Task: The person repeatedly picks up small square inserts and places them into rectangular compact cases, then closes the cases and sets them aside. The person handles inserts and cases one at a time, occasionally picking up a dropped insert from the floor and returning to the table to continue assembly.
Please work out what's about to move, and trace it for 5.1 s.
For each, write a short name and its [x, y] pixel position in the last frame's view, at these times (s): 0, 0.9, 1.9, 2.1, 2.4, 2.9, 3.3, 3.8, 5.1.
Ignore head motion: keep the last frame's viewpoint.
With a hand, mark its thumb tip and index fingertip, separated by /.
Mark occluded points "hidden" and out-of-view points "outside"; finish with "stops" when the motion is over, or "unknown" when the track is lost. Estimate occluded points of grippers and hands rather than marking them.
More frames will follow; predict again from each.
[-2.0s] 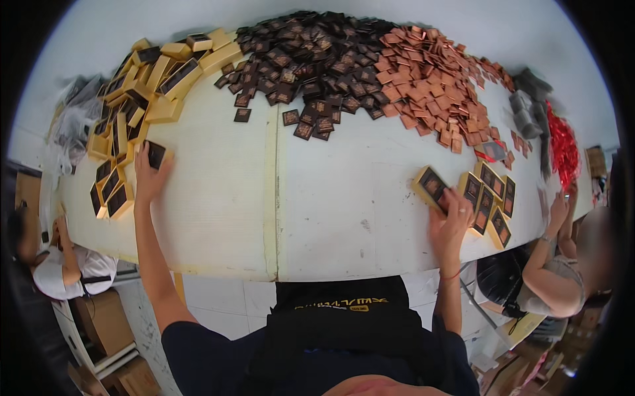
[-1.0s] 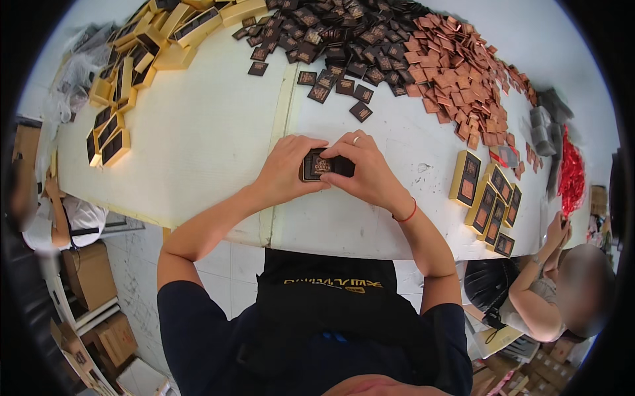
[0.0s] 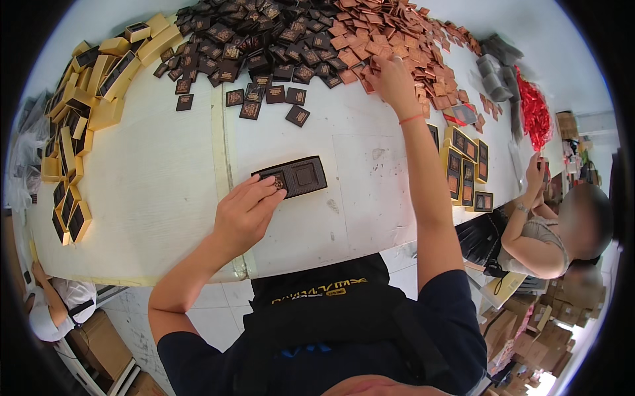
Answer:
gold case with black tray: [291, 178] [292, 178] [291, 177] [289, 177] [290, 179] [337, 202] [370, 169] [435, 156] [435, 156]
gold case with black tray: hidden hidden hidden hidden hidden hidden hidden [144, 196] [309, 199]
gold case with black tray: hidden hidden hidden hidden hidden hidden hidden [115, 162] [156, 133]
dark brown square insert: [277, 181] [278, 182] [275, 183] [273, 182] [274, 183] [325, 206] [366, 166] [438, 144] [438, 144]
copper square insert: hidden [313, 183] [307, 172] [305, 174] [304, 176] [351, 199] [396, 183] [439, 167] [439, 167]
copper square insert: hidden hidden [354, 150] [354, 150] [354, 150] [354, 150] [354, 150] [354, 150] [313, 199]
left hand: [271, 199]/[281, 191] [276, 200]/[285, 192] [275, 204]/[280, 196] [273, 201]/[278, 195] [273, 203]/[273, 191] [249, 195]/[245, 167] [73, 188]/[59, 203] [125, 171]/[109, 164] [307, 217]/[304, 176]
right hand: [370, 71]/[374, 65] [355, 173]/[357, 163] [322, 208]/[316, 174] [323, 204]/[312, 176] [317, 202]/[308, 180] [364, 217]/[359, 181] [371, 191]/[380, 149] [396, 164]/[403, 137] [319, 191]/[310, 193]

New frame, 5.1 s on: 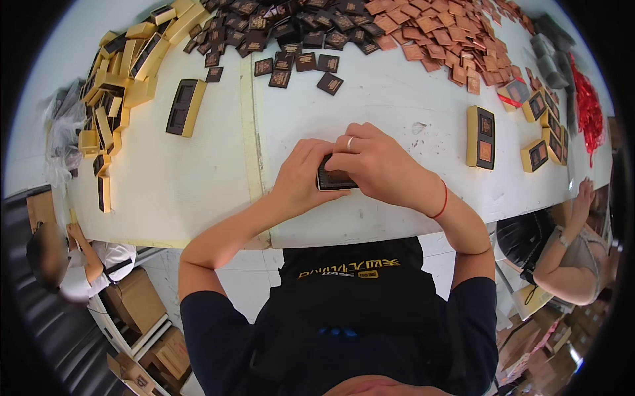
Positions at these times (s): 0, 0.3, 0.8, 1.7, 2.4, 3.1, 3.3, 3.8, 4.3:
gold case with black tray: [342, 172] [345, 174] [358, 173] [356, 173] [346, 173] [467, 139] stops
gold case with black tray: [186, 107] [186, 107] [186, 107] [186, 107] [187, 103] [303, 159] [302, 163] [313, 171] [311, 172]
copper square insert: [337, 174] [333, 173] [339, 171] [343, 173] [337, 173] [407, 146] [424, 140] [461, 128] [461, 128]
dark brown square insert: [329, 84] [329, 84] [333, 81] [375, 168] hidden hidden hidden [475, 150] [475, 150]
copper square insert: hidden hidden hidden hidden hidden [412, 52] [376, 81] [315, 162] [309, 172]
left hand: [338, 191]/[335, 149] [346, 201]/[333, 142] [334, 190]/[350, 179] [334, 189]/[341, 184] [212, 109]/[177, 88] [288, 185]/[278, 129] [291, 187]/[280, 134] [317, 193]/[306, 134] [318, 192]/[306, 136]
right hand: [347, 166]/[336, 168] [344, 156]/[337, 145] [329, 93]/[338, 74] [383, 172]/[383, 158] [336, 199]/[327, 160] [414, 61]/[411, 41] [377, 95]/[375, 71] [333, 173]/[316, 157] [330, 185]/[307, 173]

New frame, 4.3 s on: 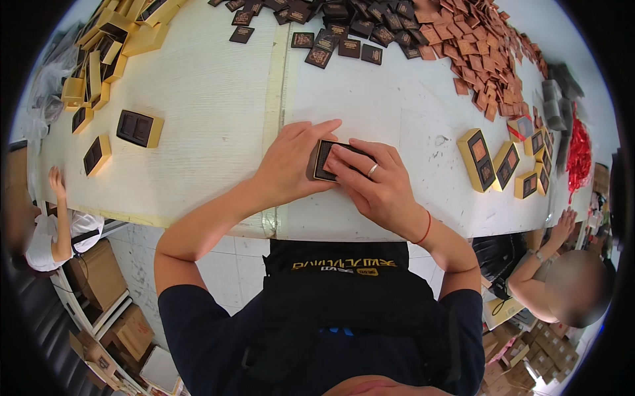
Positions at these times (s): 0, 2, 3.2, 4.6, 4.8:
gold case with black tray: [339, 162] [357, 171] [424, 163] [495, 146] [495, 146]
gold case with black tray: [139, 129] [139, 129] [138, 125] [364, 170] [366, 171]
copper square insert: [333, 162] [343, 168] [417, 152] [501, 136] [501, 136]
dark brown square insert: hidden [378, 174] [433, 175] [497, 157] [497, 157]
left hand: [333, 184]/[341, 123] [322, 188]/[345, 166] [145, 149]/[120, 115] [339, 191]/[351, 148] [339, 194]/[352, 150]
right hand: [351, 179]/[334, 163] [388, 191]/[375, 168] [417, 187]/[458, 148] [391, 171]/[396, 160] [395, 185]/[403, 165]

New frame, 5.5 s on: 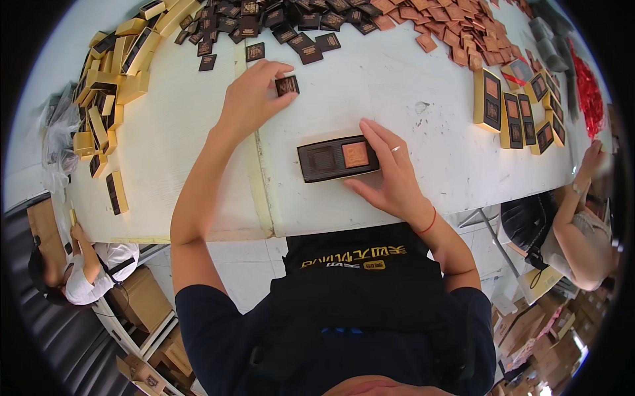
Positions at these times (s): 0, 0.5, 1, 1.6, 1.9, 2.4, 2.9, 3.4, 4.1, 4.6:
gold case with black tray: [338, 158] [330, 154] [329, 159] [465, 123] stops
gold case with black tray: [116, 192] [116, 192] [116, 192] [122, 181] [263, 153] [338, 160] [339, 157] [346, 156] [332, 157] [336, 157]
copper square insert: [355, 154] [347, 154] [343, 157] [478, 136] stops
dark brown square insert: [287, 86] [318, 152] [312, 159] [419, 124] [463, 112] stops
dark brown square insert: hidden hidden hidden [312, 55] [317, 50] [345, 164] [356, 156] [361, 154] [357, 157] [354, 158]
copper square insert: hidden hidden hidden hidden hidden hidden hidden [417, 45] [322, 163] [324, 149]
left hand: [291, 96]/[291, 72] [307, 181]/[334, 165] [315, 195]/[323, 165] [132, 179]/[117, 181] [264, 171]/[256, 132] [333, 180]/[326, 121] [330, 174]/[346, 159] [334, 179]/[353, 158] [333, 182]/[321, 148] [329, 177]/[317, 134]
right hand: [353, 180]/[363, 125] [358, 177]/[356, 136] [364, 178]/[346, 147] [408, 117]/[404, 85] [310, 59]/[319, 42] [361, 173]/[350, 167] [372, 174]/[360, 159] [402, 56]/[408, 41] [344, 171]/[331, 142] [338, 158]/[345, 149]

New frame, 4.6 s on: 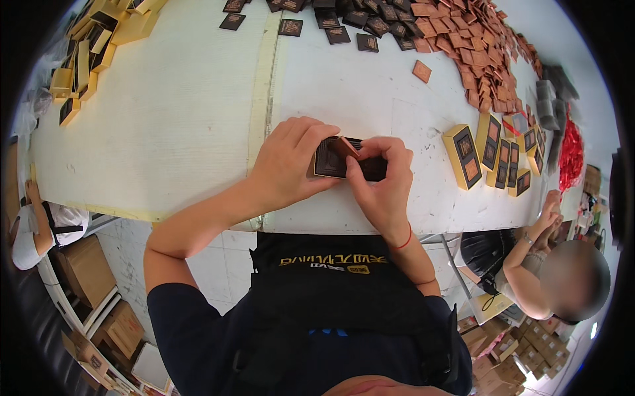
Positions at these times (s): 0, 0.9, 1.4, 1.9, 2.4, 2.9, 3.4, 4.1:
gold case with black tray: [349, 159] [351, 164] [351, 164] [351, 164] [351, 164] [351, 162] [435, 157] [475, 141]
gold case with black tray: [135, 28] [135, 28] [135, 28] [194, 53] [212, 93] [198, 83] [234, 108] [360, 165]
gold case with black tray: hidden outside outside outside [239, 25] [231, 15] stops
pile of empty gold cases: [101, 30] [101, 30] [119, 10] [143, 28] [150, 54] [148, 39] stops
dark brown square insert: [372, 166] [372, 161] [372, 161] [372, 161] [372, 161] [370, 160] [429, 156] [479, 154]
copper square insert: [347, 149] [335, 162] [335, 162] [335, 162] [335, 162] [343, 162] [432, 150] [480, 129]
copper square insert: [422, 71] [422, 71] [422, 71] [422, 71] [422, 71] [422, 71] [422, 71] [408, 87]
left hand: [330, 177]/[336, 131] [71, 97]/[64, 101] [56, 100]/[56, 108] [69, 66]/[77, 60] [62, 105]/[75, 92] [243, 136]/[233, 88] [242, 139]/[233, 87] [322, 186]/[340, 140]
right hand: [349, 161]/[361, 154] [395, 173]/[413, 136] outside outside outside [326, 199]/[367, 122] [422, 171]/[449, 142] [408, 94]/[413, 91]

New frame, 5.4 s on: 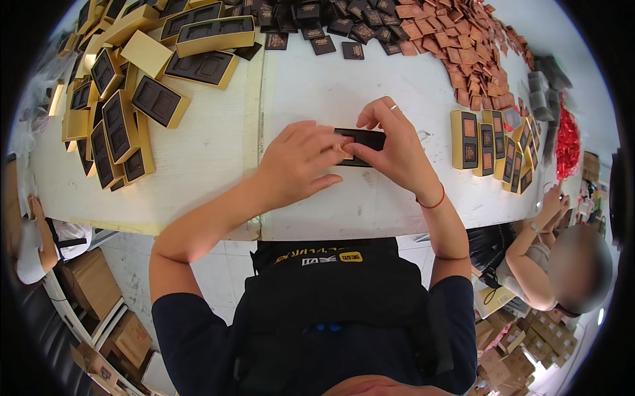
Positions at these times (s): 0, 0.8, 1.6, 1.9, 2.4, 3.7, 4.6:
gold case with black tray: [349, 148] [355, 150] [352, 148] [353, 149] [348, 148] [442, 140] [442, 140]
gold case with black tray: [215, 35] [215, 35] [215, 35] [215, 35] [215, 35] [306, 144] [337, 153]
copper square insert: [344, 148] [342, 150] [336, 150] [337, 149] [334, 148] [440, 128] [440, 128]
dark brown square insert: [352, 50] [391, 91] [386, 152] [388, 153] [371, 148] [453, 156] [453, 156]
dark brown square insert: [322, 46] [322, 46] [322, 46] [322, 46] [322, 46] hidden [351, 143]
left hand: [334, 171]/[345, 145] [327, 165]/[334, 159] [322, 167]/[336, 158] [323, 168]/[336, 157] [324, 168]/[337, 157] [287, 176]/[292, 129] [317, 175]/[320, 119]
right hand: [352, 144]/[362, 128] [405, 92]/[392, 86] [405, 154]/[411, 146] [387, 162]/[388, 146] [359, 184]/[363, 147] [340, 57]/[337, 49] [359, 132]/[353, 127]

